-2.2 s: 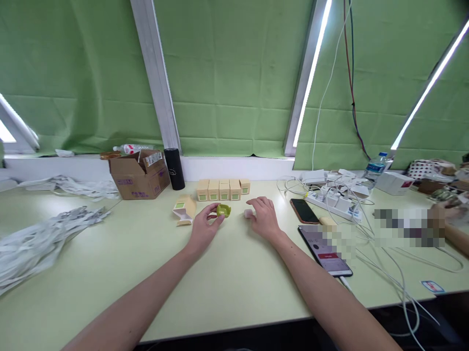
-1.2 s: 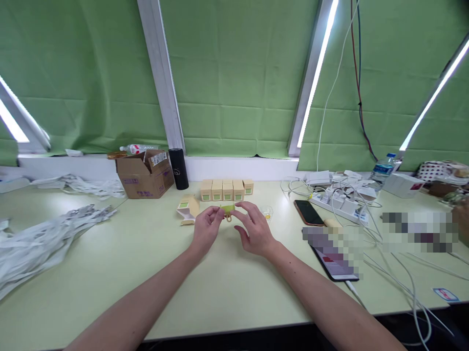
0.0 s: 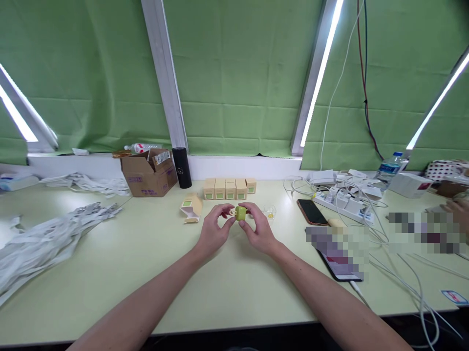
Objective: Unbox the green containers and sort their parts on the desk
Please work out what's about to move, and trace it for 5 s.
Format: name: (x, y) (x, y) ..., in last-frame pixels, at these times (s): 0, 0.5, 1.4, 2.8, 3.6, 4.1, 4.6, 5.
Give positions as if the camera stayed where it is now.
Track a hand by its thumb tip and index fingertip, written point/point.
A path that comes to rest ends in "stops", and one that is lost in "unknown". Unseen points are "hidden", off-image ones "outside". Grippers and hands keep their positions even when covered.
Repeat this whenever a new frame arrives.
green square lid: (240, 213) (239, 213) (239, 213) (239, 218) (240, 216) (239, 215) (233, 211) (229, 206)
left hand: (235, 217)/(233, 209) (233, 216)/(233, 215) (236, 216)/(234, 214) (238, 223)/(241, 212) (238, 221)/(240, 210) (238, 220)/(239, 208) (231, 217)/(233, 206) (227, 212)/(226, 201)
right hand: (241, 221)/(238, 207) (239, 222)/(237, 208) (239, 220)/(236, 206) (247, 216)/(240, 219) (246, 215)/(241, 223) (246, 217)/(241, 223) (245, 217)/(240, 223) (257, 207)/(252, 209)

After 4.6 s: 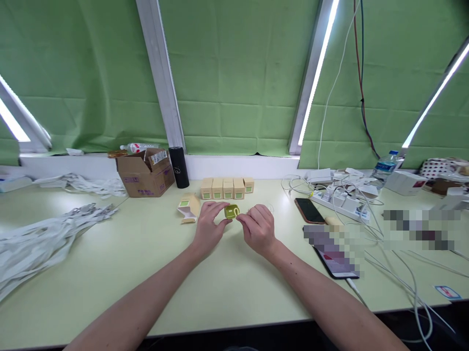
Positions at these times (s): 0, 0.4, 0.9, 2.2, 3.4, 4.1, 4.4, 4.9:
green square lid: (231, 211) (226, 206) (216, 202) (221, 211) stops
left hand: (229, 216)/(230, 206) (224, 212)/(224, 201) (212, 204)/(215, 208) (220, 217)/(222, 221) (220, 217)/(219, 210) stops
right hand: (243, 217)/(237, 222) (255, 206)/(249, 209) (248, 208)/(245, 212) (241, 212)/(237, 213) (256, 216)/(252, 206) (260, 213)/(256, 203) (272, 184)/(266, 182) (253, 190)/(248, 178)

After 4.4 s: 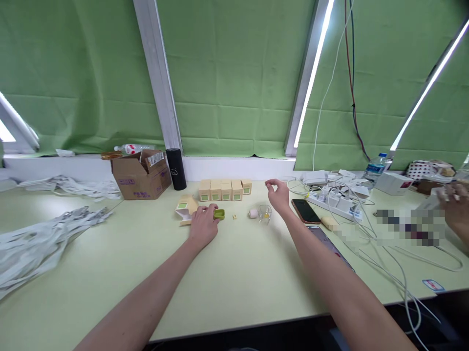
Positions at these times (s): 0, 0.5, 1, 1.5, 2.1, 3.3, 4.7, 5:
small tan carton with green label: (247, 186) (247, 186) (247, 188) (254, 175) (233, 230) (235, 227) (233, 226) (234, 222)
left hand: (215, 220)/(218, 211) (217, 220)/(217, 209) (216, 215)/(218, 205) (206, 212)/(209, 201) (214, 224)/(224, 210) (221, 233)/(223, 231) (230, 236)/(225, 225) (225, 229)/(229, 220)
right hand: (270, 186)/(264, 184) (251, 191)/(245, 179) (251, 193)/(247, 185) (258, 180)/(258, 169) (238, 237)/(238, 216) (246, 235)/(242, 223) (249, 227)/(243, 217) (241, 231)/(241, 211)

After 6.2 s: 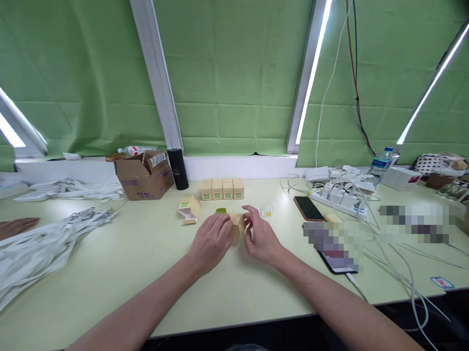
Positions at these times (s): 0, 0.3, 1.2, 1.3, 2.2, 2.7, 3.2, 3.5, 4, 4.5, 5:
small tan carton with green label: (236, 227) (236, 225) (238, 222) (238, 222) (232, 224) (232, 224) (232, 221) (229, 217) (216, 207) (217, 206) (230, 209)
clear container with green lid: hidden hidden hidden hidden (236, 223) (237, 222) (241, 219) (248, 214) (242, 230) (240, 239) (241, 239)
left hand: (226, 232)/(234, 225) (228, 233)/(235, 226) (228, 233)/(235, 223) (228, 234)/(236, 224) (228, 232)/(234, 209) (228, 232)/(238, 212) (225, 229)/(238, 211) (223, 225)/(232, 206) (216, 210)/(208, 195) (209, 208)/(215, 205) (220, 211)/(227, 204)
right hand: (247, 234)/(242, 209) (241, 232)/(242, 210) (256, 213)/(253, 203) (259, 211)/(255, 201) (251, 220)/(242, 218) (241, 224)/(241, 225) (246, 215)/(248, 219) (254, 208)/(256, 212) (244, 221)/(248, 224) (240, 230)/(240, 233) (236, 218)/(233, 215)

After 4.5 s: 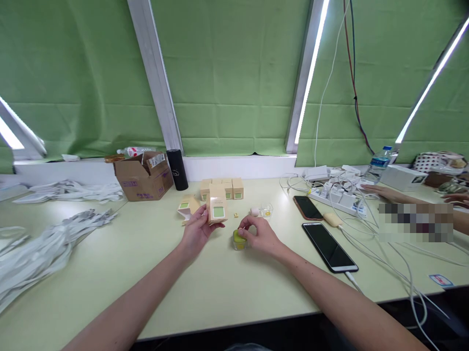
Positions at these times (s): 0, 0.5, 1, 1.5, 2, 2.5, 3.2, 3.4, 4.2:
small tan carton with green label: (217, 206) (229, 209) (233, 192) (233, 201) (235, 201) (236, 201) (237, 202) (237, 202) (242, 198)
left hand: (209, 209)/(214, 205) (219, 211)/(227, 204) (230, 209)/(229, 187) (232, 213)/(228, 196) (232, 214)/(229, 198) (230, 224)/(230, 198) (224, 211)/(229, 201) (230, 213)/(228, 201) (228, 207)/(224, 200)
right hand: (240, 230)/(240, 233) (236, 218)/(232, 215) (240, 194)/(237, 197) (239, 204)/(237, 203) (239, 207)/(237, 205) (239, 207)/(237, 205) (243, 202)/(241, 202) (243, 203)/(238, 203) (244, 201)/(243, 202)

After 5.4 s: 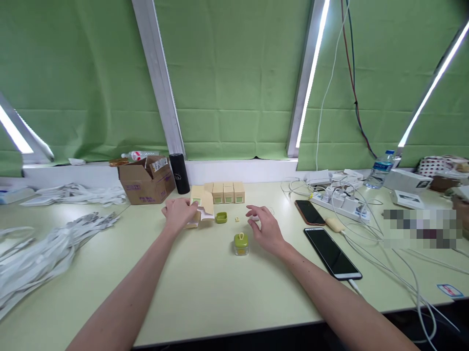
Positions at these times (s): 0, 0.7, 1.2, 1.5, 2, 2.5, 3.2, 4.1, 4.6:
small tan carton with green label: (202, 204) (200, 211) (204, 214) (203, 215) (202, 216) (198, 212) stops
clear container with green lid: (241, 244) (241, 244) (241, 244) (241, 244) (241, 244) (241, 244) (241, 244) (237, 211) (239, 213)
left hand: (197, 202)/(193, 210) (197, 211)/(191, 219) (206, 212)/(205, 203) (204, 216)/(202, 208) (202, 212)/(201, 204) (219, 220)/(225, 212) (229, 243)/(239, 223) (231, 204)/(240, 212) (238, 218)/(239, 209)
right hand: (252, 221)/(245, 208) (252, 223)/(244, 213) (251, 224)/(243, 214) (251, 224)/(243, 214) (253, 221)/(246, 213) (254, 221)/(246, 212) (269, 208)/(263, 199) (256, 219)/(249, 211) (249, 218)/(247, 211)

